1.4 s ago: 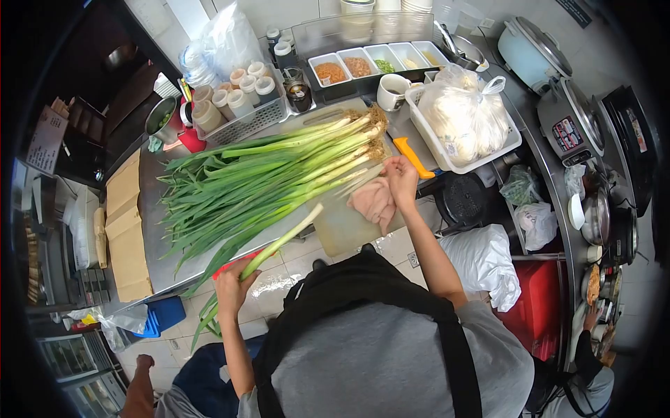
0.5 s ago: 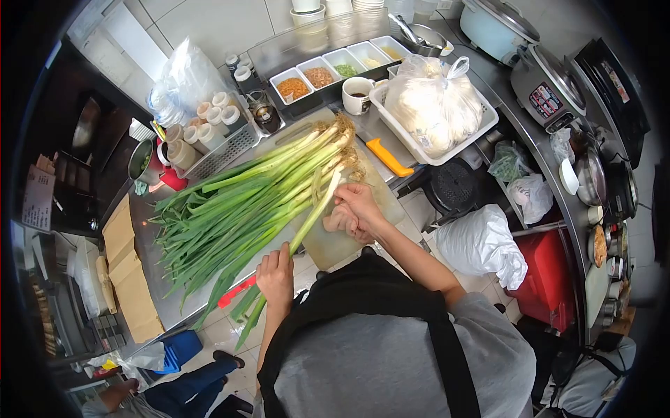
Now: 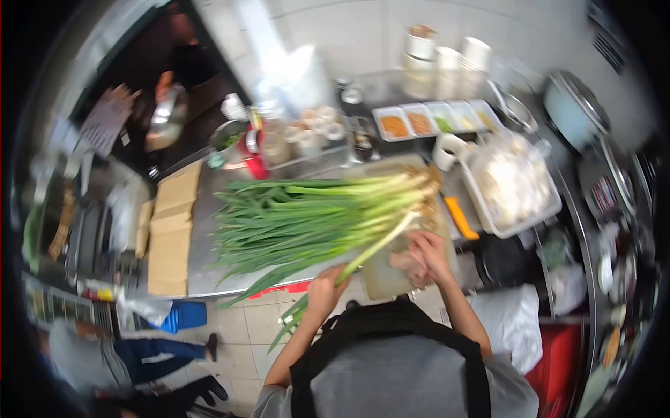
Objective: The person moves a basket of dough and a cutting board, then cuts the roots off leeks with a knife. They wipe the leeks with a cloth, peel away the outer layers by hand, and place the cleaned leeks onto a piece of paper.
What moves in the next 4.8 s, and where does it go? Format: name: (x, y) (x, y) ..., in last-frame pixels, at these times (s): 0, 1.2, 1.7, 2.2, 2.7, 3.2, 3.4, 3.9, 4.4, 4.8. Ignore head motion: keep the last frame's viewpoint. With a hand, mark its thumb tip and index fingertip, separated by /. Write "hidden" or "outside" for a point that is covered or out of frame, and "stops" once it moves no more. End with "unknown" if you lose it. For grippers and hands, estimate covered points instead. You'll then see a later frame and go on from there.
trimmed leek: (345, 272) hidden hidden hidden (377, 359) (346, 328) (333, 308) (307, 273) (315, 250) (325, 235)
large steel mixing bowl: (167, 117) hidden hidden hidden outside stops

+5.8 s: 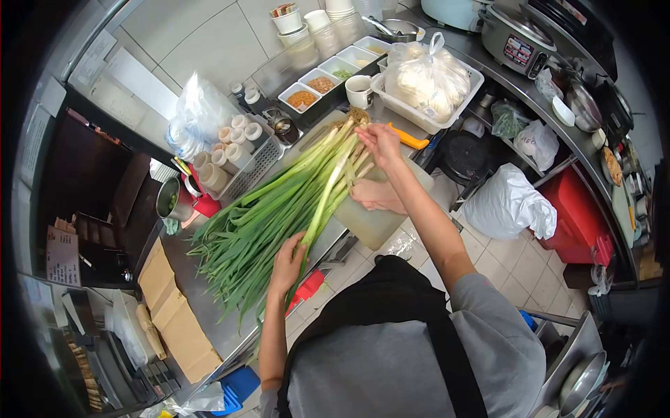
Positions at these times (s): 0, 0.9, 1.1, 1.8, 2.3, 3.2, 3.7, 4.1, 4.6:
trimmed leek: (311, 232) (312, 233) (312, 234) (298, 235) (299, 232) (315, 236) (303, 240) (297, 244) (292, 246)
left hand: (304, 247)/(304, 235) (307, 249)/(304, 232) (310, 248)/(308, 232) (292, 238)/(302, 228) (302, 241)/(292, 222) (314, 258)/(313, 231) (302, 263)/(304, 231) (295, 266)/(299, 232) (293, 265)/(296, 233)
right hand: (372, 125)/(371, 125) (346, 164)/(345, 165) (344, 165)/(345, 166) (350, 169)/(350, 173) (368, 151)/(369, 148) (359, 174)/(356, 170) (351, 176)/(349, 172) (347, 184)/(341, 179) (344, 182)/(340, 176)

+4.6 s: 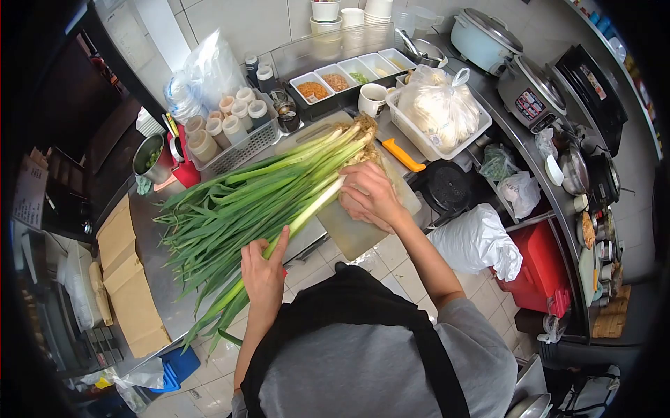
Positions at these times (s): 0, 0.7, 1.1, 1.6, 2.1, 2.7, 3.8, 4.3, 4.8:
left hand: (274, 262)/(286, 230) (283, 255)/(282, 229) (287, 249)/(283, 231) (287, 249)/(283, 231) (284, 245)/(279, 225) (276, 246)/(270, 229) (276, 256)/(271, 239) stops
right hand: (347, 190)/(345, 183) (347, 188)/(346, 183) (340, 182)/(338, 175) (362, 167)/(363, 163) (337, 173)/(337, 170) (373, 160)/(374, 159) (386, 155)/(381, 148) (382, 159)/(382, 147) (381, 164)/(383, 154)

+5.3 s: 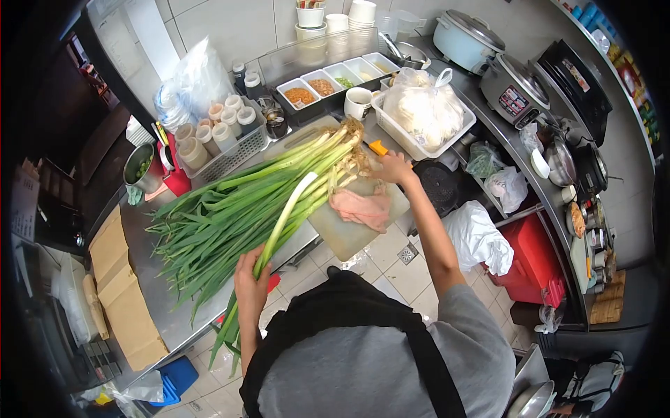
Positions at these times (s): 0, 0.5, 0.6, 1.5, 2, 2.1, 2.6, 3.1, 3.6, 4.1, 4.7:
trimmed leek: (267, 251) (264, 251) (265, 250) (242, 253) (247, 273) (240, 280) (186, 328) (211, 326) (216, 345) (182, 397) (159, 342)
pink cloth: (361, 207) (361, 207) (361, 207) (299, 250) (262, 225) (256, 231) (216, 293) (192, 286) (208, 318) (111, 220) (133, 249)
left hand: (268, 265)/(262, 247) (266, 267)/(260, 250) (267, 265)/(261, 248) (247, 263)/(239, 241) (247, 294)/(238, 272) (244, 299)/(234, 278) (194, 337)/(187, 322) (223, 337)/(215, 324) (216, 349)/(220, 335) (191, 395)/(185, 387) (163, 343)/(154, 342)
right hand: (367, 174)/(372, 154) (367, 176)/(368, 163) (360, 197)/(365, 189) (301, 234)/(295, 222) (268, 185)/(250, 189) (262, 192)/(240, 205) (241, 223)/(205, 250) (181, 245)/(176, 252) (184, 295)/(187, 302) (107, 202)/(93, 203) (129, 261)/(126, 254)

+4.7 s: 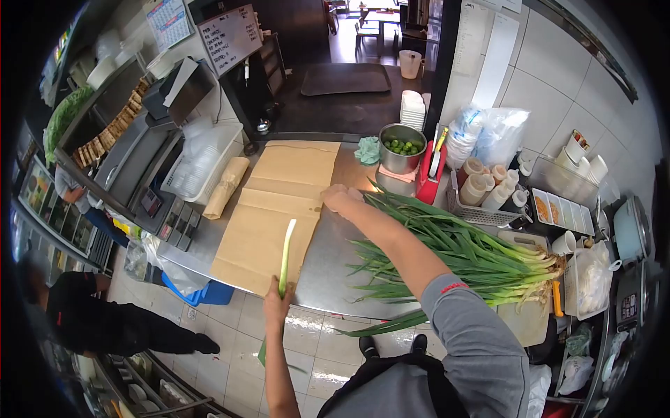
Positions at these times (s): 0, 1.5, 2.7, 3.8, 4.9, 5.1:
trimmed leek: (283, 284) (272, 291) (244, 282) (256, 286) (251, 235) (251, 235)
pink cloth: (341, 196) (510, 194) (368, 146) (361, 199) (432, 259) (459, 255)
green cloth: (367, 150) (460, 141) hidden (372, 141) stops
brown paper sheet: (276, 212) (276, 212) (276, 212) (295, 213) (295, 219) (295, 219)
left hand: (289, 289)/(275, 278) (286, 300)/(283, 287) (246, 281)/(245, 276) (265, 282)/(260, 268) (419, 269)/(426, 239) (435, 262)/(429, 257)
right hand: (325, 200)/(325, 192) (497, 144)/(484, 122) (367, 116)/(378, 119) (347, 169)/(341, 159) (447, 252)/(434, 229) (483, 268)/(489, 236)

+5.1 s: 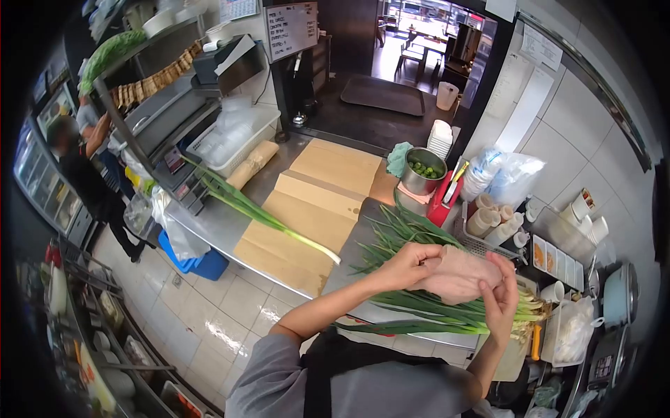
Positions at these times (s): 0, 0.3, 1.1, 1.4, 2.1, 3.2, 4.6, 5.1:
pink cloth: (459, 276) (459, 307) (190, 370) (151, 343) (92, 313) hidden hidden (127, 328)
white order ticket: (236, 54) (236, 54) (236, 54) (236, 54) (62, 214) hidden hidden hidden
left hand: (442, 271)/(437, 266) (463, 297)/(466, 293) (152, 313)/(164, 307) (118, 302)/(128, 288) (70, 278)/(77, 267) unknown
right hand: (482, 283)/(492, 256) (486, 309)/(493, 301) (186, 206)/(177, 190) (183, 88)/(184, 74) (66, 205)/(62, 204) unknown

